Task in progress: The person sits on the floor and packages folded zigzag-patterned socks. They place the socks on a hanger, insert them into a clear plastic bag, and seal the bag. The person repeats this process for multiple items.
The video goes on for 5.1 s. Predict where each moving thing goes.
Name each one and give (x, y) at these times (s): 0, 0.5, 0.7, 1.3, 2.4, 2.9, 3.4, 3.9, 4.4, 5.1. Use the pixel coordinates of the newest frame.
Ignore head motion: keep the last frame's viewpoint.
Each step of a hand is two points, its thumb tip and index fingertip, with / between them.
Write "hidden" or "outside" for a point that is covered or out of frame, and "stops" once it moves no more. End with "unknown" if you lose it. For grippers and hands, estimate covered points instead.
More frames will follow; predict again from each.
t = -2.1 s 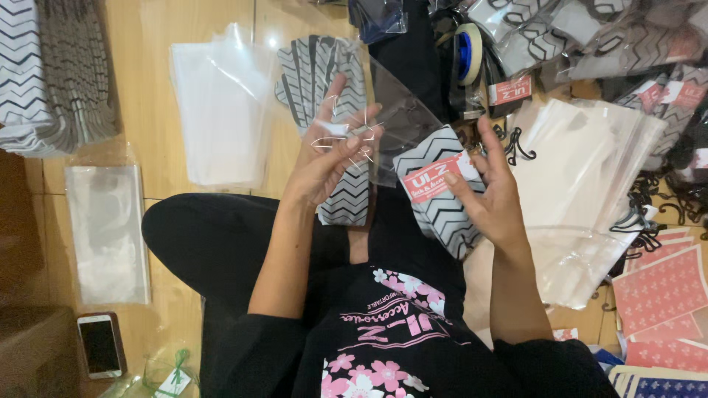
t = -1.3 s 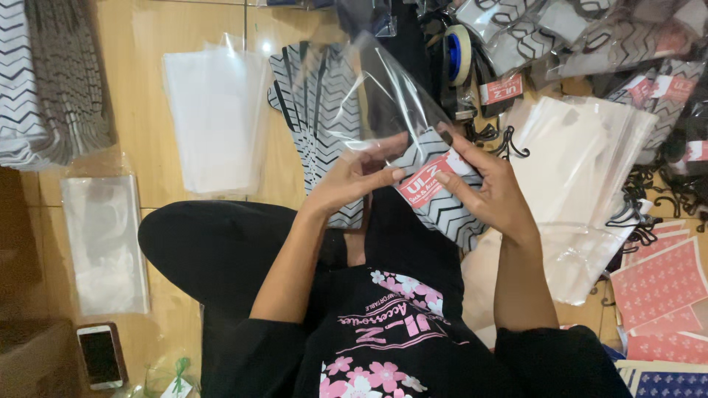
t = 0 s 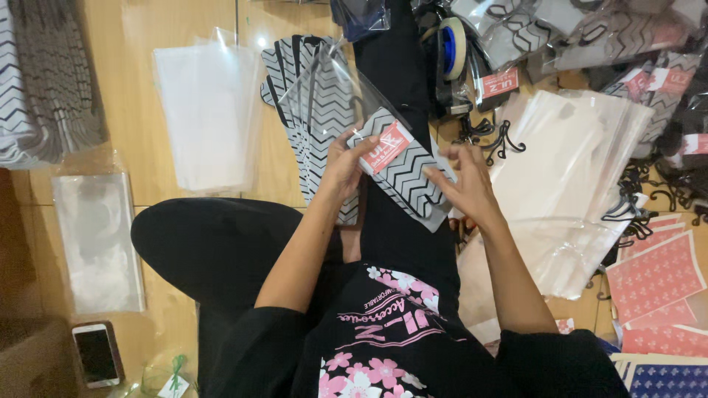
zigzag sock pair with pink label: (403, 169) (408, 186) (404, 170) (385, 126) (435, 190) (426, 186) (430, 123) (396, 122) (378, 140) (374, 140)
clear plastic bag: (354, 111) (370, 117) (376, 98) (370, 104) (435, 182) (432, 171) (430, 123) (411, 119) (386, 140) (383, 140)
left hand: (378, 139)/(365, 126) (382, 135)/(379, 127) (405, 154)/(398, 139) (424, 178)/(405, 144) (425, 174)/(413, 158) (419, 174)/(408, 161) (314, 130)/(320, 125) (277, 134)/(292, 138) (255, 131)/(266, 132) (262, 118)/(286, 111)
right hand: (428, 172)/(444, 152) (415, 178)/(426, 195) (407, 165)/(421, 190) (427, 180)/(431, 136) (427, 160)/(434, 153) (431, 137)/(440, 155) (558, 102)/(569, 82) (486, 131)/(516, 99) (478, 136)/(469, 121) (461, 127)/(465, 115)

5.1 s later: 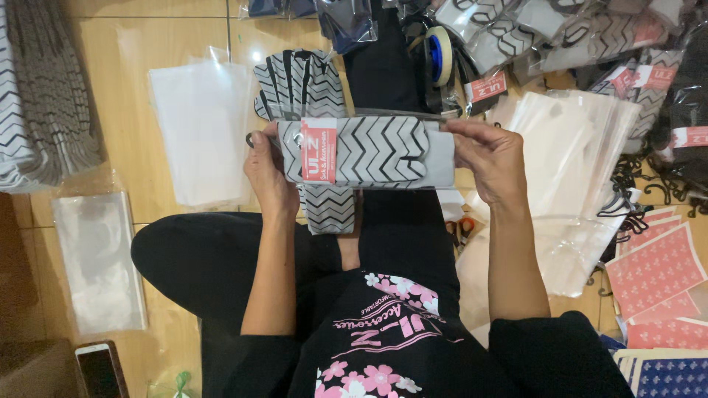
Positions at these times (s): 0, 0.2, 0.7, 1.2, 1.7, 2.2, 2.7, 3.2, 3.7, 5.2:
zigzag sock pair with pink label: (365, 151) (365, 153) (365, 155) (372, 155) (367, 157) (370, 155) (369, 156) (421, 144) (432, 106) (405, 137)
clear plastic bag: (374, 150) (374, 152) (374, 152) (377, 154) (376, 156) (378, 155) (376, 155) (439, 130) (432, 104) (405, 137)
left hand: (255, 135)/(278, 127) (254, 131)/(277, 125) (251, 135)/(273, 134) (262, 133)/(284, 135) (257, 132)/(278, 132) (271, 133)/(292, 135) (256, 128)/(278, 129) (279, 131)/(258, 117) (409, 159)/(403, 145) (386, 167)/(370, 173)
right hand: (449, 134)/(452, 122) (439, 149)/(441, 139) (449, 145)/(446, 140) (448, 135)/(450, 157) (437, 166)/(443, 147) (424, 154)/(435, 139) (438, 158)/(445, 154) (468, 143)/(491, 108) (457, 147)/(476, 137) (416, 166)/(427, 148)

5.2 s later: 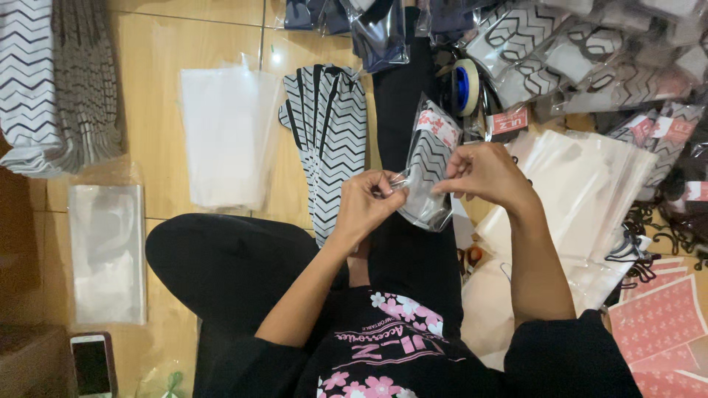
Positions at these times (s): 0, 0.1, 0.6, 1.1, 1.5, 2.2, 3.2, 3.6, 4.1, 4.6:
grey zigzag sock pair: (344, 144) (344, 144) (344, 144) (341, 140) (379, 201) (422, 200) (425, 212) (430, 214) (429, 215) (437, 220)
left hand: (407, 193)/(391, 197) (392, 183)/(376, 193) (340, 176)/(330, 147) (343, 170)/(364, 170) (385, 189)/(389, 163) (416, 169)/(411, 157) (423, 185)/(421, 181) (444, 197)/(433, 186) (448, 208)/(432, 186) (454, 191)/(443, 198)
right hand: (437, 195)/(450, 179) (445, 174)/(453, 158) (413, 14)/outside (372, 95)/(374, 84) (365, 215)/(380, 181) (443, 226)/(440, 215) (473, 187)/(473, 177) (481, 183)/(482, 174) (486, 175)/(479, 172) (456, 177)/(456, 167)

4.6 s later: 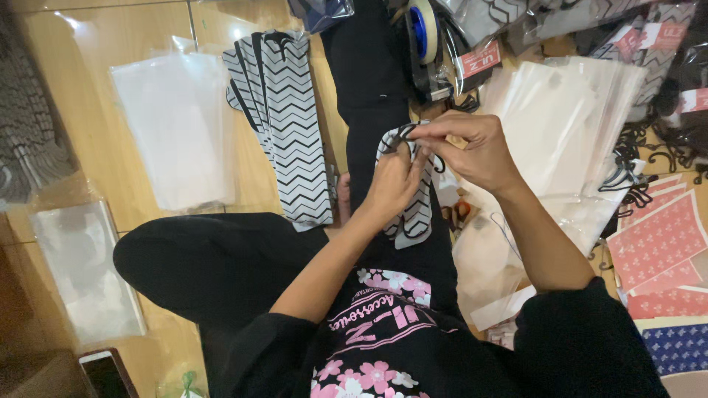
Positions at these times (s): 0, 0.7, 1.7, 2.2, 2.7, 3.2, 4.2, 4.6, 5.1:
grey zigzag sock pair: (409, 188) (383, 180) (395, 205) (399, 212) (402, 211) (406, 217) (410, 213) stops
black plastic sock hanger: (415, 142) hidden (376, 136) (383, 141) (387, 138) (399, 161) (398, 134) stops
pink and white paper label: hidden hidden hidden (431, 168) (447, 147) (444, 93) (403, 180) (411, 175) (410, 176)
left hand: (422, 154)/(412, 163) (419, 198)/(353, 137) (383, 222)/(361, 168) (387, 223)/(364, 177) (385, 170)/(375, 156) (390, 181)/(387, 162) (396, 165)/(392, 167) (392, 162)/(384, 174) (396, 165)/(386, 168)
right hand: (416, 140)/(413, 129) (396, 212)/(408, 134) (432, 178)/(430, 176) (429, 171)/(439, 155) (469, 153)/(467, 145) (463, 130)/(473, 121) (413, 170)/(411, 169) (428, 82)/(439, 77) (447, 121)/(463, 108)

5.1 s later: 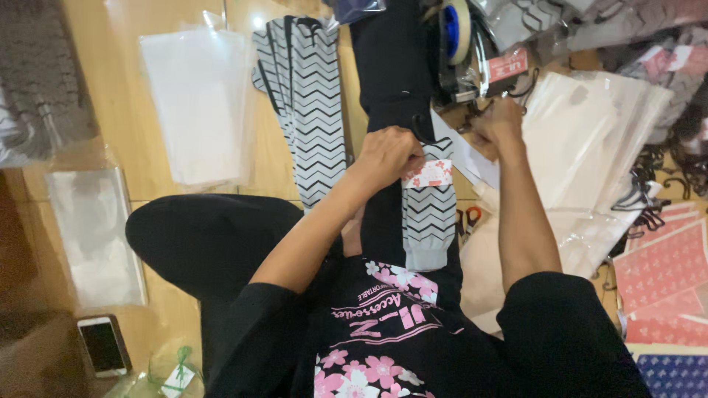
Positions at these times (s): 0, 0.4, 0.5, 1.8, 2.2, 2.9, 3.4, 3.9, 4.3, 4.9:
grey zigzag sock pair: (428, 205) (428, 205) (429, 203) (408, 201) (415, 207) (402, 203) (412, 203) (420, 189) (420, 192) (397, 168)
black plastic sock hanger: (419, 128) (418, 125) (415, 125) (381, 129) (389, 141) (358, 145) (363, 145) (369, 138) (373, 133) (362, 94)
pink and white paper label: (429, 174) (424, 162) (425, 173) (407, 192) (412, 200) (398, 202) (414, 204) (415, 179) (417, 186) (390, 148)
clear plastic bag: hidden hidden hidden (282, 83) (274, 77) (309, 113) (325, 112) (336, 104) (356, 87) (354, 90)
left hand: (416, 161)/(406, 163) (420, 159)/(409, 160) (415, 162)/(407, 161) (296, 133)/(268, 97) (300, 102)/(275, 92) (318, 134)/(288, 96) (351, 169)/(327, 94) (358, 157)/(334, 79) (389, 175)/(392, 124) (378, 126)/(369, 103)
right hand: (468, 125)/(485, 114) (420, 179)/(434, 181) (433, 176)/(460, 179) (428, 187)/(436, 140) (428, 195)/(435, 149) (408, 202)/(416, 161) (430, 198)/(448, 115) (425, 177)/(452, 106) (426, 181)/(456, 100) (414, 163)/(422, 161)

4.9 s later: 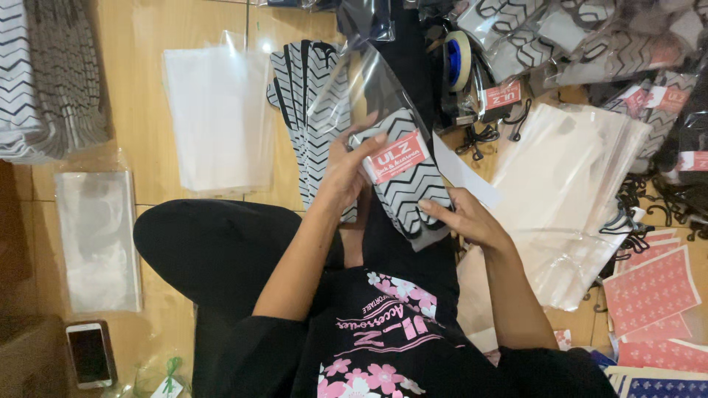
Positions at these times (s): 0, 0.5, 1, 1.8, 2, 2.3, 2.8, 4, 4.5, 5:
grey zigzag sock pair: (403, 177) (382, 127) (473, 182) (423, 149) (436, 124) (449, 129) (450, 124) (427, 144) (406, 140) hidden
black plastic sock hanger: (373, 108) hidden hidden (349, 142) (330, 144) (341, 163) hidden hidden hidden hidden
pink and white paper label: (396, 158) (364, 100) (437, 202) (412, 149) (397, 130) (387, 151) hidden (436, 107) (429, 115) hidden
clear plastic bag: (365, 105) (368, 104) (473, 182) (420, 145) (436, 124) (476, 113) (450, 124) (427, 146) (406, 140) hidden
left hand: (386, 138)/(378, 119) (430, 174)/(416, 152) (424, 232)/(437, 214) (329, 134)/(333, 133) (316, 136)/(321, 143) (331, 151)/(335, 143) (419, 129)/(421, 119) (403, 164)/(390, 173) (366, 128)/(366, 150) (327, 155)/(325, 127)
right hand: (419, 172)/(425, 171) (429, 188)/(443, 140) (537, 167)/(542, 91) (540, 136)/(559, 105) (448, 178)/(466, 151) (518, 131)/(543, 106) (490, 143)/(505, 141) (425, 175)/(429, 172) (401, 205)/(396, 130) (336, 62)/(326, 34)

